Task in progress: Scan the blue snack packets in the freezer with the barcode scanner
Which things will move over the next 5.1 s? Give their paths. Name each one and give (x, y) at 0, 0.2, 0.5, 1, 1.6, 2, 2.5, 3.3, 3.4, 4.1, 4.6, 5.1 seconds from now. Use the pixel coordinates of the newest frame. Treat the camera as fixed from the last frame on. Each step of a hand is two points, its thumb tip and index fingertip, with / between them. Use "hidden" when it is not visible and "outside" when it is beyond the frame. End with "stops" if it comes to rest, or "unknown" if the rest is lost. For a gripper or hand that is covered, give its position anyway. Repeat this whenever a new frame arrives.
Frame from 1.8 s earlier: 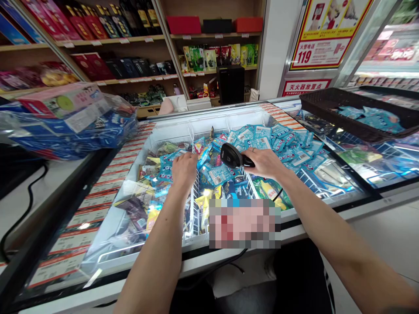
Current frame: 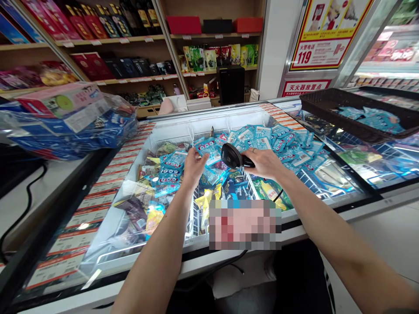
black barcode scanner: (234, 156) (234, 157) (233, 159) (232, 160) (231, 160) (232, 159) (235, 155) (239, 149) (240, 148) (253, 136) (253, 139) (252, 145)
blue snack packet: hidden (210, 155) (209, 153) (209, 152) (209, 151) (208, 151) (201, 149) (187, 157) (186, 156) hidden hidden hidden
blue snack packet: hidden hidden hidden hidden hidden hidden hidden hidden hidden (240, 153) (240, 153) (230, 149)
right hand: (245, 166)/(243, 156) (244, 167)/(242, 157) (244, 167)/(242, 159) (243, 170)/(241, 159) (243, 170)/(241, 159) (244, 169)/(241, 159) (246, 165)/(244, 154) (249, 160)/(249, 150) (250, 159)/(250, 150) (261, 149)/(262, 139) (261, 151)/(261, 142) (260, 155)/(260, 146)

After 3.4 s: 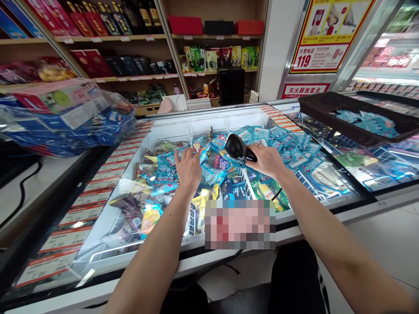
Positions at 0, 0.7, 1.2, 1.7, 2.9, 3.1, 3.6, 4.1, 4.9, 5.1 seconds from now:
black barcode scanner: (238, 148) (251, 137) (251, 140) (249, 146) (245, 151) stops
blue snack packet: hidden (238, 154) (238, 154) (228, 149) (225, 147) (225, 148) (225, 147) (223, 148) stops
left hand: (199, 159)/(205, 155) (219, 160)/(217, 154) (242, 163)/(229, 150) (230, 159)/(218, 144) (221, 153)/(222, 141) (221, 153)/(222, 141) (221, 152)/(223, 141) (219, 152)/(221, 141) (218, 153)/(220, 141) (217, 152)/(217, 140)
right hand: (247, 159)/(247, 150) (258, 150)/(260, 140) (258, 152)/(259, 143) (257, 156)/(257, 147) (255, 161)/(253, 150) stops

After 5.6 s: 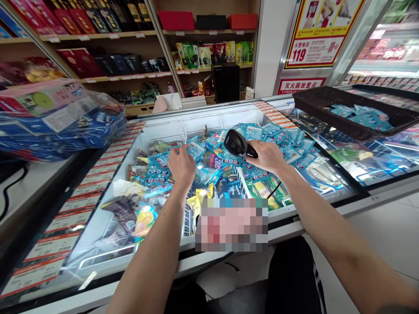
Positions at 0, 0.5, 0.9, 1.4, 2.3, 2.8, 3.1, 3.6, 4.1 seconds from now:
blue snack packet: (195, 151) (182, 154) (178, 154) stops
blue snack packet: hidden hidden (228, 156) (221, 151) (214, 144) (214, 144) (214, 144) (214, 143) (210, 146)
left hand: (192, 153)/(188, 145) (204, 154)/(202, 150) (230, 162)/(220, 158) (215, 154)/(210, 150) (209, 152)/(205, 146) (210, 152)/(206, 146) (209, 152)/(206, 146) (209, 152)/(207, 146) (202, 150)/(199, 144)

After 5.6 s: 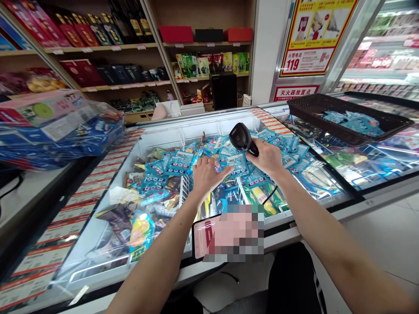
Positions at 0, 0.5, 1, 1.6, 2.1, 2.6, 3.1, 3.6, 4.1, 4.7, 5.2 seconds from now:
black barcode scanner: (242, 139) (241, 141) (238, 144) (230, 155) (229, 157) (228, 158) (228, 158) (230, 155) (231, 153) (235, 150) (243, 141)
blue snack packet: (236, 163) (226, 163) (207, 152) (208, 154) (208, 155) (208, 155) (208, 155) (206, 156) (201, 160) (179, 162) hidden
left hand: (232, 169)/(219, 167) (220, 170)/(217, 164) (204, 160)/(199, 152) (203, 159)/(203, 149) (205, 159)/(205, 149) (205, 159)/(205, 149) (205, 159)/(205, 149) (201, 160)/(200, 149) (208, 163)/(210, 155) (194, 168)/(197, 164) (219, 171)/(222, 158)
right hand: (249, 151)/(251, 141) (248, 153)/(250, 143) (246, 157)/(247, 147) (240, 166)/(239, 154) (239, 168)/(237, 155) (239, 168)/(237, 157) (239, 168)/(237, 157) (240, 166)/(239, 154) (240, 165)/(240, 153) (245, 161)/(244, 150) (249, 153)/(252, 143)

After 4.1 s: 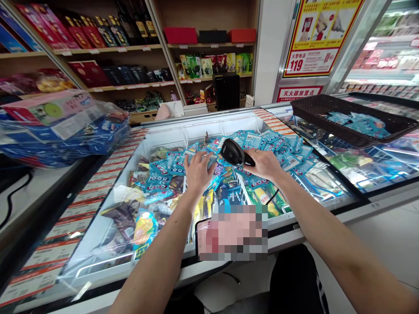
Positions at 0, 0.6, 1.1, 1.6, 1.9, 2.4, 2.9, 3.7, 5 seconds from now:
black barcode scanner: (234, 154) (238, 150) (246, 142) (242, 145) (241, 146) (239, 148) (234, 154) (232, 158) (231, 159)
blue snack packet: (204, 160) (183, 162) hidden hidden hidden hidden hidden hidden hidden
blue snack packet: hidden hidden hidden (218, 161) (216, 162) (207, 155) stops
left hand: (212, 163)/(213, 155) (198, 168)/(201, 164) (222, 171)/(226, 158) (221, 165)/(215, 168) (219, 167)/(209, 160) (209, 161)/(199, 152) (205, 159)/(200, 149) (208, 160)/(204, 151) (208, 160)/(204, 150)
right hand: (244, 165)/(244, 154) (248, 162)/(247, 151) (252, 153)/(256, 144) (250, 157)/(251, 147) (249, 157)/(250, 148) (248, 159)/(249, 149) (245, 165)/(243, 153) (242, 169)/(240, 155) (242, 170)/(238, 157)

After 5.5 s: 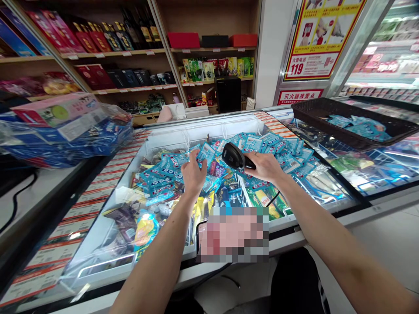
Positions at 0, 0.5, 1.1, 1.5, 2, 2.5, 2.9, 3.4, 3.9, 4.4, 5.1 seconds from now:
black barcode scanner: (236, 157) (238, 154) (241, 149) (242, 148) (241, 148) (241, 149) (240, 150) (237, 154) (234, 159) (233, 162) (232, 162)
blue snack packet: (206, 154) (192, 164) (180, 163) hidden hidden hidden hidden hidden hidden hidden hidden
blue snack packet: hidden hidden hidden (227, 161) (221, 162) (221, 164) (217, 159) (215, 158) stops
left hand: (206, 161)/(200, 152) (209, 166)/(212, 158) (193, 167)/(199, 164) (226, 172)/(229, 161) (221, 167)/(212, 165) (217, 166)/(212, 162) (217, 167)/(210, 155) (211, 164)/(209, 154) stops
right hand: (245, 168)/(244, 157) (248, 165)/(246, 154) (250, 161)/(250, 150) (250, 160)/(252, 150) (250, 161)/(250, 151) (249, 161)/(250, 151) (248, 162)/(249, 151) (247, 166)/(245, 154) (244, 169)/(242, 158) stops

